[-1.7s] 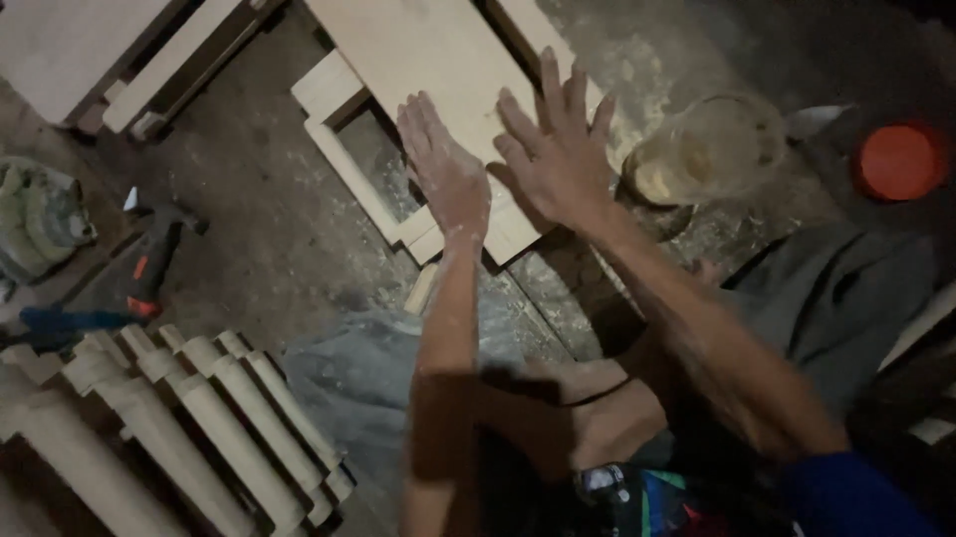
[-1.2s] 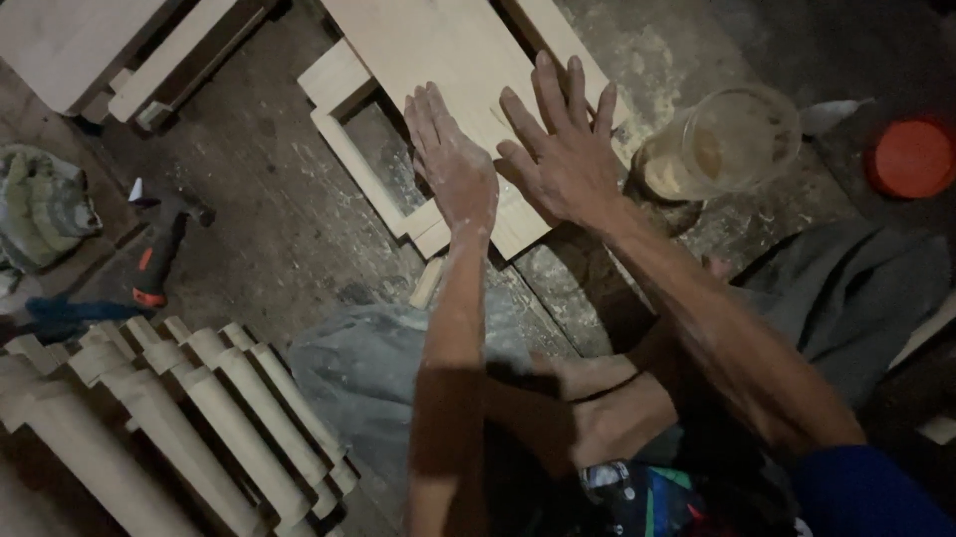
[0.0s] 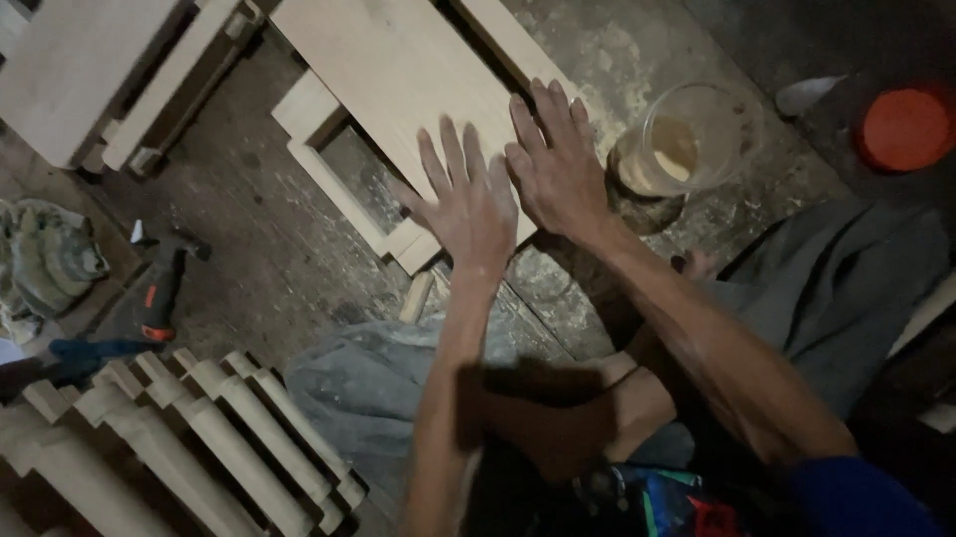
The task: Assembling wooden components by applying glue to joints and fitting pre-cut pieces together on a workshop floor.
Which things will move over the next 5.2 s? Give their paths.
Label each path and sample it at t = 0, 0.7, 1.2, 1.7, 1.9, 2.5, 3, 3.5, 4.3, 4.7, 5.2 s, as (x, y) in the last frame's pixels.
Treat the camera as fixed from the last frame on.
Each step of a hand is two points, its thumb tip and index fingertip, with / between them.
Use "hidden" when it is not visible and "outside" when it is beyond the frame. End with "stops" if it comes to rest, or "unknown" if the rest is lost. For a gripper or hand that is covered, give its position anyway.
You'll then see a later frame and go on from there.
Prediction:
left hand: (498, 160)/(468, 125) (499, 177)/(490, 140) (492, 176)/(486, 151) (489, 167)/(472, 123) (506, 196)/(496, 153) (518, 188)/(476, 144) (533, 206)/(497, 161) (543, 223)/(507, 176) (562, 256)/(512, 190) (565, 232)/(505, 171) (558, 237)/(491, 195)
right hand: (508, 158)/(516, 110) (511, 153)/(516, 104) (511, 155)/(518, 105) (516, 160)/(510, 115) (515, 165)/(496, 125) (545, 178)/(517, 135) (541, 177)/(522, 130) (545, 177)/(531, 127) (555, 178)/(549, 121) (568, 189)/(559, 127) (536, 212)/(518, 172)

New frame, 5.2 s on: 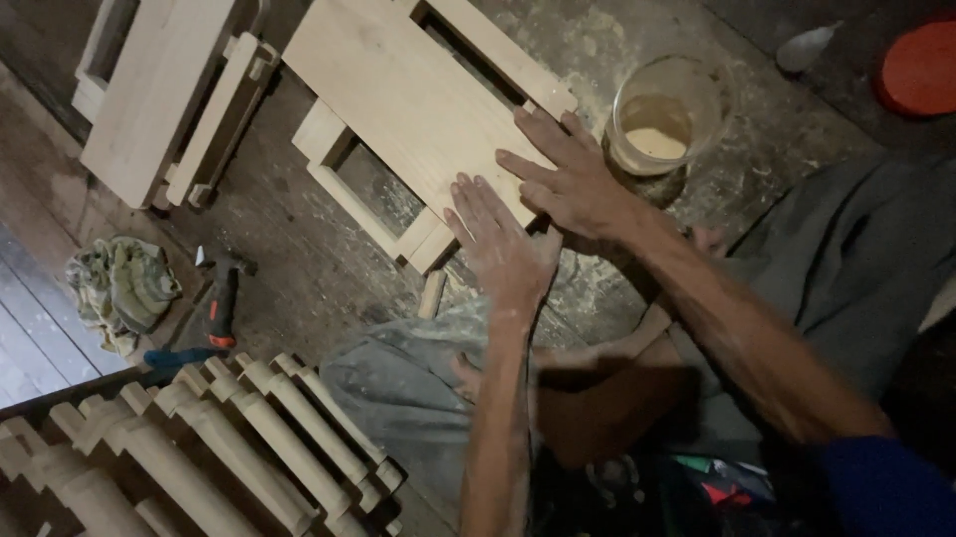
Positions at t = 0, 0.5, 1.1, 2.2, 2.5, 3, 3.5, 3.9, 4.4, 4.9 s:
left hand: (551, 209)/(479, 176) (535, 211)/(488, 175) (558, 224)/(504, 189) (519, 230)/(502, 181) (541, 214)/(509, 173) (556, 195)/(510, 147) (498, 114)/(451, 80) (519, 128)/(462, 99) (385, 22)/outside (393, 6)/outside
right hand: (520, 186)/(498, 151) (543, 210)/(517, 177) (556, 195)/(531, 160) (557, 173)/(535, 139) (562, 169)/(538, 137) (577, 163)/(558, 118) (565, 165)/(551, 120) (566, 181)/(559, 124) (561, 181)/(563, 130) (580, 206)/(566, 153)

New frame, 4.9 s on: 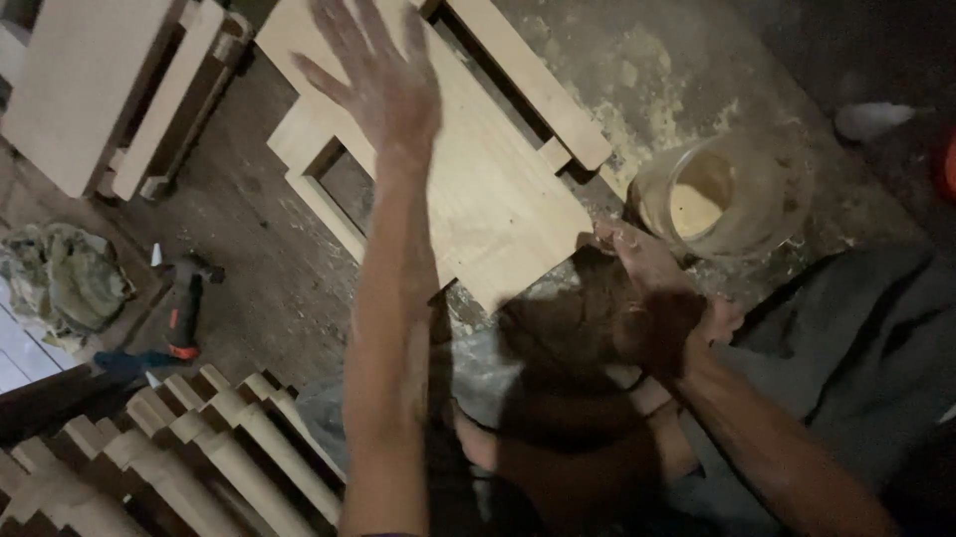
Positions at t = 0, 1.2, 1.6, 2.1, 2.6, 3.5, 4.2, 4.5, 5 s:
folding wooden stool: (426, 146) (435, 153) (436, 171) (450, 172) (440, 209) (446, 224) (484, 255) stops
clear plastic jar of sawdust: (714, 195) (714, 195) (714, 195) (714, 195) (714, 195) (714, 195) (714, 195) (711, 171) (767, 77)
left hand: (410, 23)/outside (500, 320)/(429, 250) (531, 336)/(438, 268) (555, 311)/(463, 263) (566, 306)/(472, 288) (570, 309)/(489, 300) (566, 307)/(529, 294) (653, 199)/(682, 161) (761, 70)/(715, 45)
right hand: (622, 302)/(607, 231) (652, 187)/(658, 169) (664, 193)/(679, 182) (668, 278)/(672, 293) (631, 235)/(624, 234) (605, 268)/(637, 219) (753, 292)/(753, 260) (717, 164)/(716, 142) (696, 84)/(696, 93)

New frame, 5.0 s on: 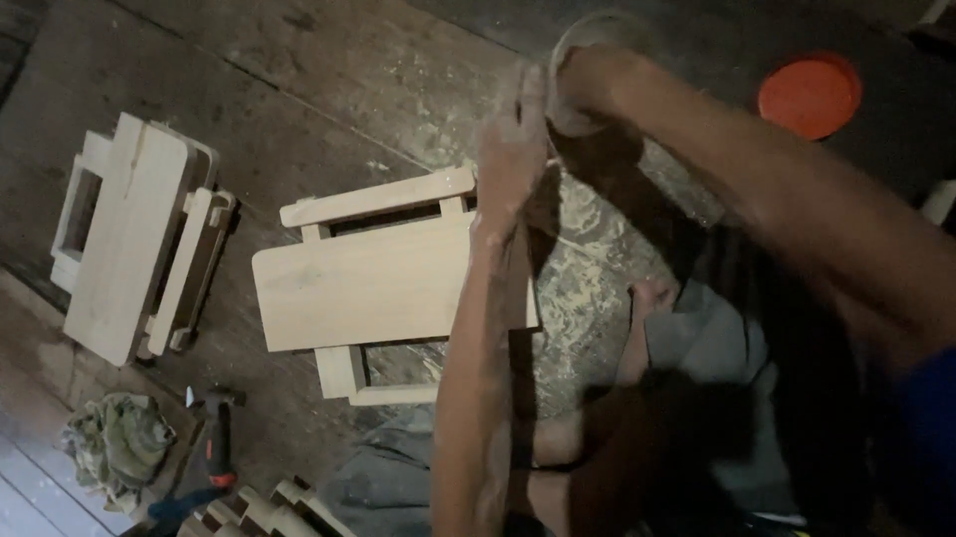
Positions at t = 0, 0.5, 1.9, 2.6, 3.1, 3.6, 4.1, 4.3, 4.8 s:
folding wooden stool: (394, 283) (394, 283) (416, 261) (413, 259) (409, 260) stops
clear plastic jar of sawdust: (597, 75) (599, 91) (593, 56) stops
left hand: (535, 81)/(524, 70) (352, 251)/(381, 260) (372, 220)/(386, 239) (371, 216)/(384, 237) (373, 218)/(386, 239) (372, 222)/(385, 243) stops
right hand: (557, 97)/(566, 103) (547, 90)/(561, 108) (550, 250)/(539, 227) (520, 259)/(543, 211) (500, 286)/(530, 221) (506, 273)/(523, 211) (474, 310)/(473, 246) (476, 291)/(484, 228) (474, 301)/(483, 233)

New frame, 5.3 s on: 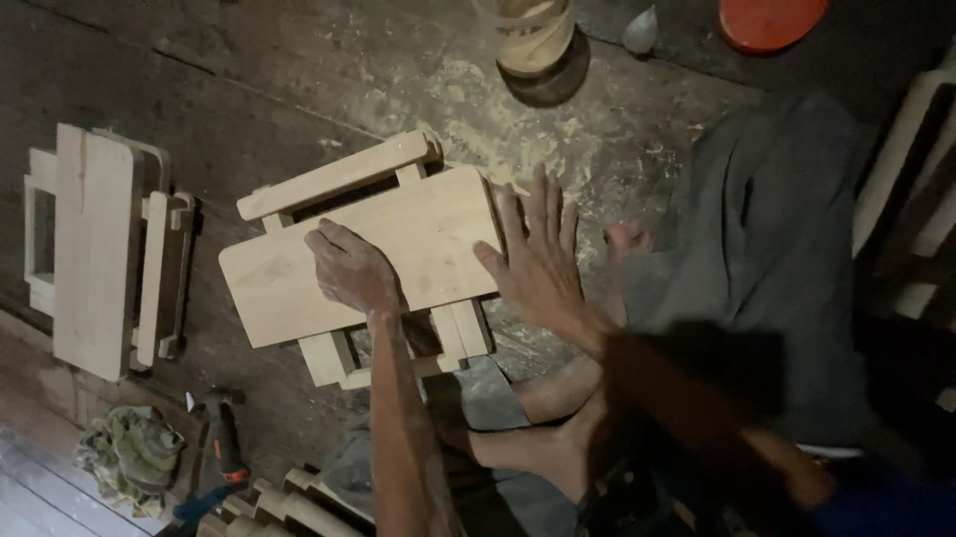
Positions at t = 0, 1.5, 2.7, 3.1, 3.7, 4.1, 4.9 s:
folding wooden stool: (363, 260) (346, 253) (334, 254) stops
small white glue bottle: (641, 31) (629, 10) (482, 181) (477, 179) (487, 171) (489, 174) (477, 184)
left hand: (319, 221)/(338, 241) (307, 216)/(326, 230) stops
right hand: (477, 244)/(506, 185) (616, 13)/(624, 13) (500, 182)/(479, 171) (492, 173)/(477, 167) (488, 180)/(483, 160) (495, 184)/(485, 163) (490, 181)/(474, 169)

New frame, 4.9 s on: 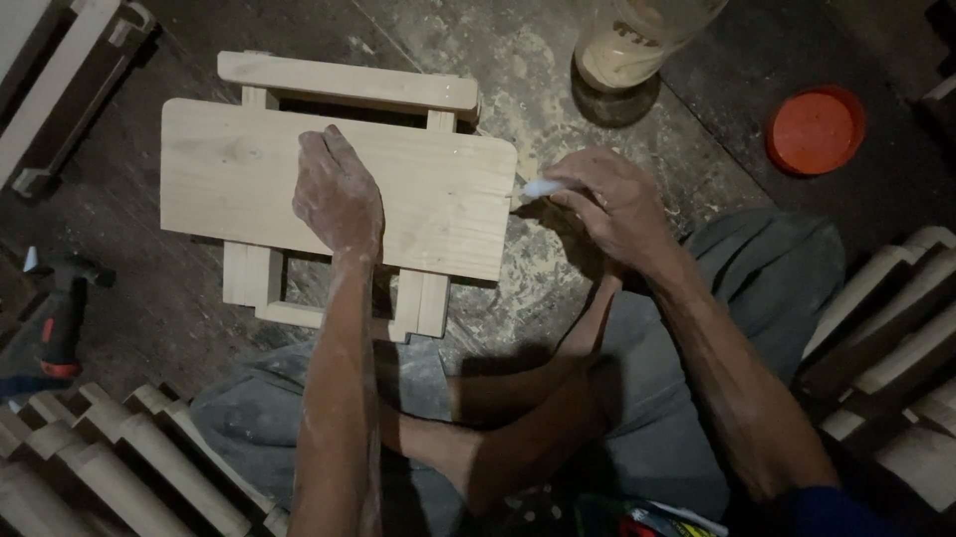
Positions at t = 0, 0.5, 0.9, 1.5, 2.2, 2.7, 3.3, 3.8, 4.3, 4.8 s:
small white glue bottle: (544, 188) (544, 189) (543, 189) (546, 190) (560, 184) (629, 131) (618, 134) (618, 139) (563, 172) (550, 179)
right hand: (553, 189)/(545, 170) (552, 191)/(547, 175) (551, 190)/(549, 174) (555, 191)/(549, 174) (570, 182)/(566, 167) (624, 140)/(634, 106) (615, 140)/(623, 110) (608, 150)/(611, 118) (570, 175)/(565, 156) (556, 185)/(550, 167)

